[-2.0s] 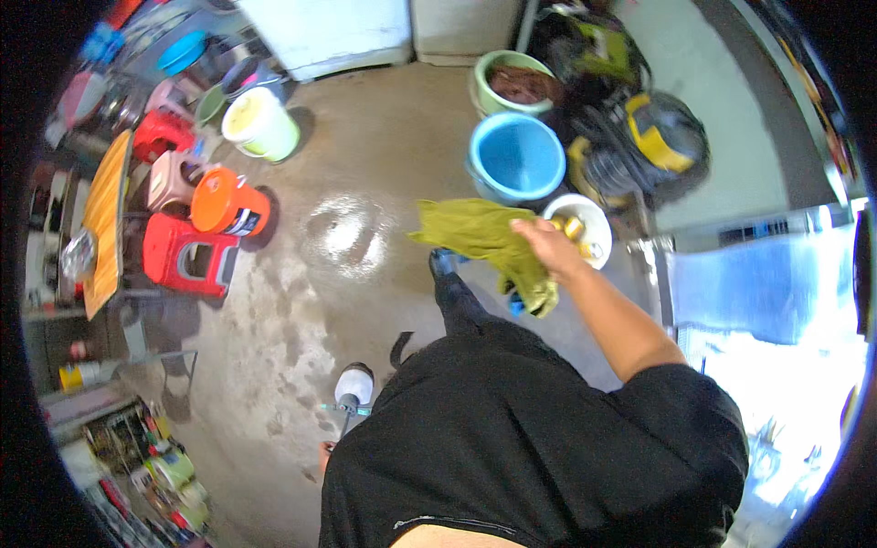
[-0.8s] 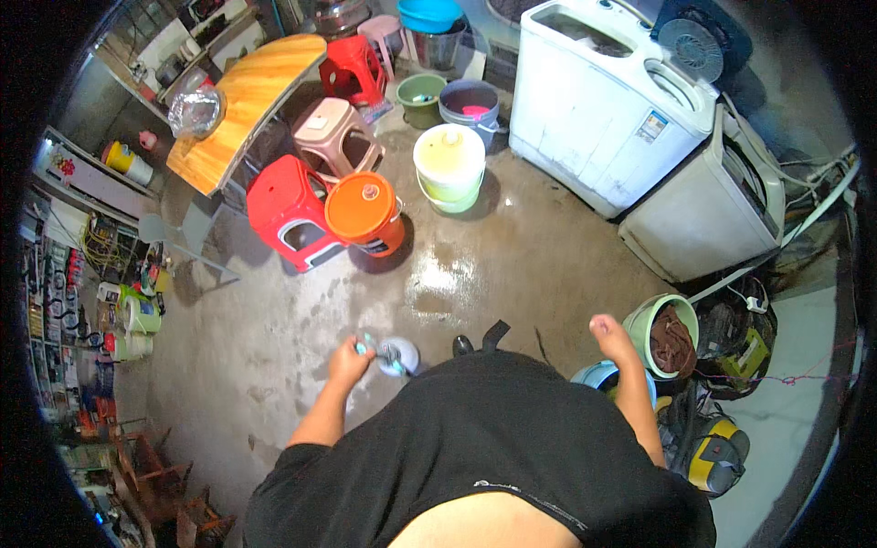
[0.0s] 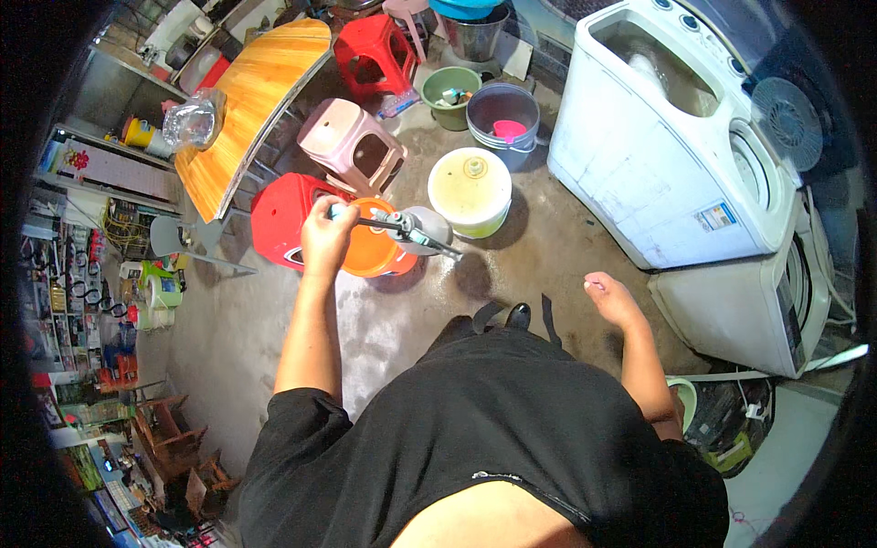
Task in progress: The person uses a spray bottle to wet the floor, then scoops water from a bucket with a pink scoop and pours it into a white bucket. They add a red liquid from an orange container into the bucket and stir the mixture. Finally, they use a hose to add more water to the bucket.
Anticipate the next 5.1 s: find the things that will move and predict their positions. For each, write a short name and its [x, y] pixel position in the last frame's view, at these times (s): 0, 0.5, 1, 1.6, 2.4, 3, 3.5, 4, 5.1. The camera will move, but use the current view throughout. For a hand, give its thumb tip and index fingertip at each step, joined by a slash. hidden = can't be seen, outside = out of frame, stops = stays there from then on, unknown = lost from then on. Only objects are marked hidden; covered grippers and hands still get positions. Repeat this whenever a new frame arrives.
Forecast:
pump spray bottle: [422, 230] [450, 194] [456, 156] [450, 171] [450, 171] [450, 171] [450, 171] [450, 171] [434, 124]
grey-blue bucket: [503, 119] [503, 119] [503, 119] [503, 119] [516, 131] [544, 150] [574, 256] [564, 227] [577, 220]
pink funnel: [508, 130] [508, 130] [508, 130] [508, 130] [523, 133] [571, 125] [615, 241] [600, 208] [468, 101]
red water scoop: hidden [499, 142] [499, 142] [499, 142] [512, 147] [540, 146] [574, 261] [563, 226] hidden
left hand: [355, 209]/[347, 208] [421, 135]/[413, 138] [446, 112]/[434, 114] [449, 195]/[410, 187] [481, 298]/[474, 298] [452, 313]/[446, 312] [534, 235]/[530, 226] [567, 242]/[562, 234] [453, 122]/[439, 103]
right hand: [586, 287]/[588, 282] [558, 227]/[560, 224] [545, 183]/[547, 186] [546, 154]/[551, 162] [535, 166]/[533, 169] [581, 195]/[577, 196] [598, 299]/[596, 293] [586, 261]/[588, 255] [511, 202]/[511, 209]

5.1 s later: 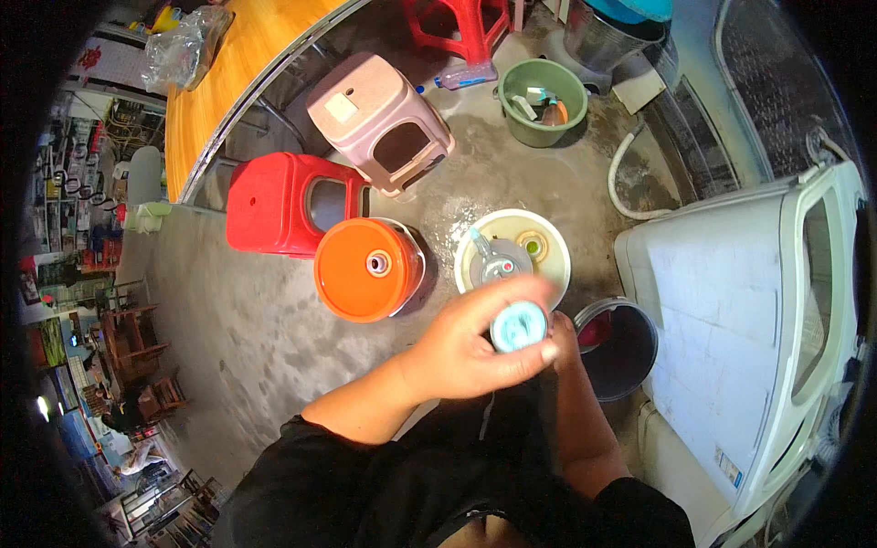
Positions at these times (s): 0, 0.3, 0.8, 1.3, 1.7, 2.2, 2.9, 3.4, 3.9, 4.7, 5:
pump spray bottle: [500, 266] [470, 258] [337, 343] [337, 336] [311, 327] [250, 363] [220, 331] [205, 219] [231, 204] [223, 202] [223, 202]
pale green bucket with white lid: [518, 252] [517, 271] [515, 276] [519, 275] [521, 271] [503, 264] [466, 209] [458, 194] stops
left hand: [535, 356]/[531, 296] [305, 315]/[324, 336] [177, 394]/[201, 412] [181, 364]/[198, 377] [165, 359]/[178, 370] [150, 400]/[161, 406] [90, 389]/[97, 389] [69, 239]/[76, 238] [107, 177]/[116, 174] [228, 261]/[221, 235] [369, 397]/[378, 374]
right hand: [554, 312]/[549, 311] [561, 294]/[562, 298] [566, 281]/[561, 290] [567, 298]/[551, 299] [558, 316]/[552, 316] [509, 282]/[522, 286] [483, 218]/[491, 221] [475, 209]/[473, 208] [519, 296]/[524, 301] [551, 369]/[548, 371] [586, 322]/[595, 323]

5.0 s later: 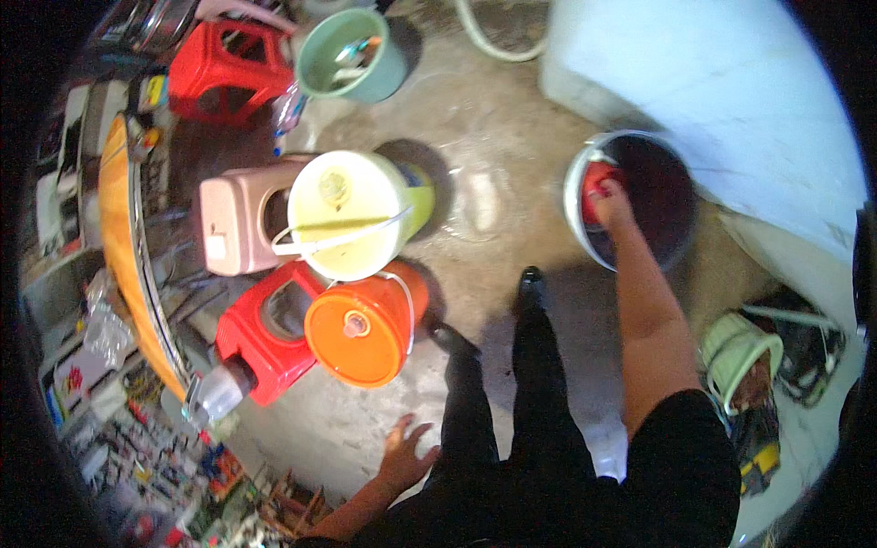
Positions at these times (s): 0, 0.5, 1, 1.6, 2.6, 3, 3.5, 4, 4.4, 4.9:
pink funnel: [596, 196] [566, 181] [476, 145] [307, 226] [314, 233] [308, 247] [461, 269] [385, 211] [314, 170] [332, 160]
red water scoop: [599, 179] [552, 181] [423, 195] [299, 240] [296, 249] stops
left hand: [432, 450]/[423, 425] [445, 426]/[434, 408] [450, 431]/[442, 416] [446, 450]/[441, 437] [444, 449]/[440, 437] [439, 446]/[435, 436] [450, 446]/[446, 434] [459, 445]/[452, 434] stops
right hand: [590, 193]/[601, 184] [594, 191]/[598, 175] [479, 303]/[471, 304] [374, 303]/[369, 294] [314, 265]/[310, 237] [335, 270]/[341, 266] [480, 300]/[488, 284] [413, 232]/[428, 197] [344, 174]/[358, 149] [367, 162]/[383, 136]

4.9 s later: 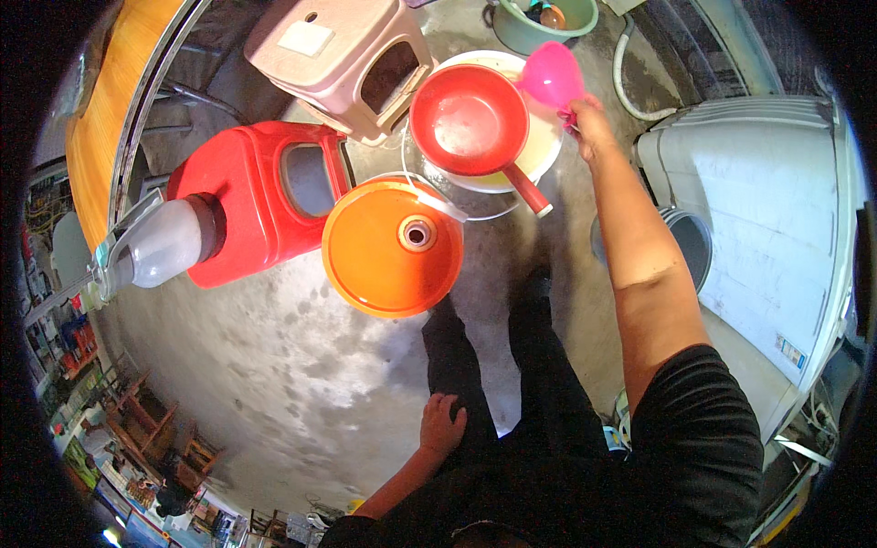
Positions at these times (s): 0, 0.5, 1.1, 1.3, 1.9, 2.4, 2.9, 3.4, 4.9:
pink funnel: [552, 75] [559, 127] [537, 152] [543, 160] stops
white water hose: hidden hidden hidden hidden [831, 383] [831, 383] [831, 383] [831, 383] [843, 358]
right hand: [566, 102]/[578, 94] [561, 150]/[573, 134] [560, 152]/[578, 127] [555, 153]/[569, 131] [577, 419]/[575, 418] [582, 437]/[581, 427] [608, 458]/[608, 453] [674, 441]/[676, 435] [709, 401]/[709, 397]

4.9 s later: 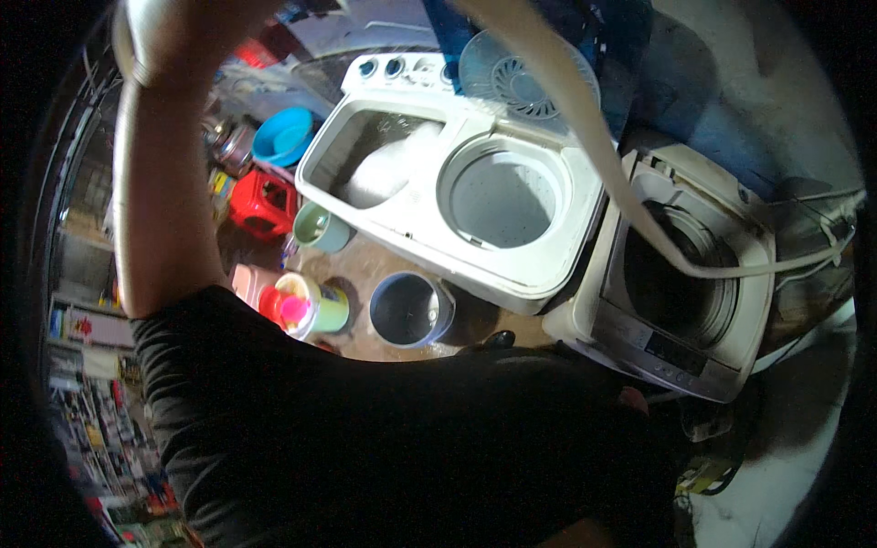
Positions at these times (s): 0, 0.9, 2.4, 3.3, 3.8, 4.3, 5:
white water hose: [603, 158] [564, 288] [594, 295] [546, 324] [546, 318] [545, 315] [475, 283]
left hand: outside [419, 283]/[410, 289] [371, 306]/[355, 299] [366, 322]/[343, 322] [371, 326]/[346, 327] [383, 330]/[354, 333] [403, 326]/[367, 327]
right hand: [616, 401]/[621, 395] [530, 325]/[525, 317] [844, 218]/[842, 216] [843, 231]/[845, 233] [843, 235]/[845, 237] [818, 205]/[823, 198] [468, 354]/[458, 339]

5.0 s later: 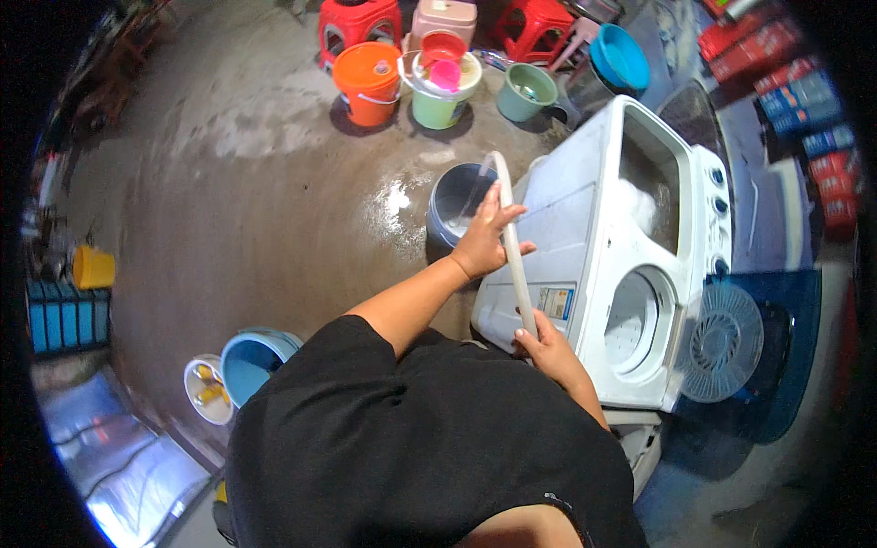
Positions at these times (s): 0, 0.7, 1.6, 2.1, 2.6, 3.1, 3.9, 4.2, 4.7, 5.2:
white water hose: [519, 281] [498, 292] [502, 347] [503, 343] [496, 338] [499, 340] [499, 344] stops
left hand: [530, 252]/[524, 209] [471, 190]/[476, 195] [459, 197]/[457, 202] [464, 195]/[462, 199] [464, 196]/[462, 200] [455, 196]/[457, 199] [460, 197]/[460, 199] stops
right hand: [517, 332]/[519, 311] [511, 339]/[511, 322] [569, 406]/[567, 400] [559, 418]/[576, 410] [541, 412]/[584, 403] [541, 405]/[591, 399] stops

